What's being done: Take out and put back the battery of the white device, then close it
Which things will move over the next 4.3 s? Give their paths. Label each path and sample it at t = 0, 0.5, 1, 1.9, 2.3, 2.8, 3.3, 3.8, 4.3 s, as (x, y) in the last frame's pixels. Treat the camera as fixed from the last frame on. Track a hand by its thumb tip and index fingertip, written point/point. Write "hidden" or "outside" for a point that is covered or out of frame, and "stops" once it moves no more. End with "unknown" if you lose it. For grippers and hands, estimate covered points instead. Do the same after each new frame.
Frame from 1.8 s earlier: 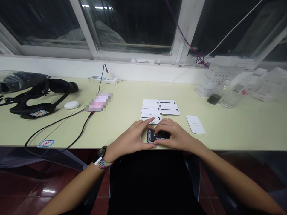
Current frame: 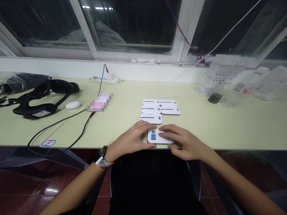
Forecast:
white pocket device: (160, 137) (159, 136) (159, 137) (161, 134) (161, 137) (165, 135) (174, 134) (167, 133) (167, 135)
left hand: (156, 146)/(159, 128) (155, 145)/(158, 133) (155, 144)/(158, 134) (148, 136)/(158, 129) (150, 139)/(163, 131) (152, 139)/(160, 127) (155, 140)/(162, 126) (158, 138)/(166, 131) (158, 139)/(166, 134)
right hand: (171, 144)/(158, 137) (170, 142)/(157, 135) (169, 143)/(157, 135) (174, 136)/(160, 129) (171, 139)/(158, 130) (170, 140)/(162, 132) (177, 134)/(172, 126) (176, 141)/(167, 130) (177, 142)/(167, 134)

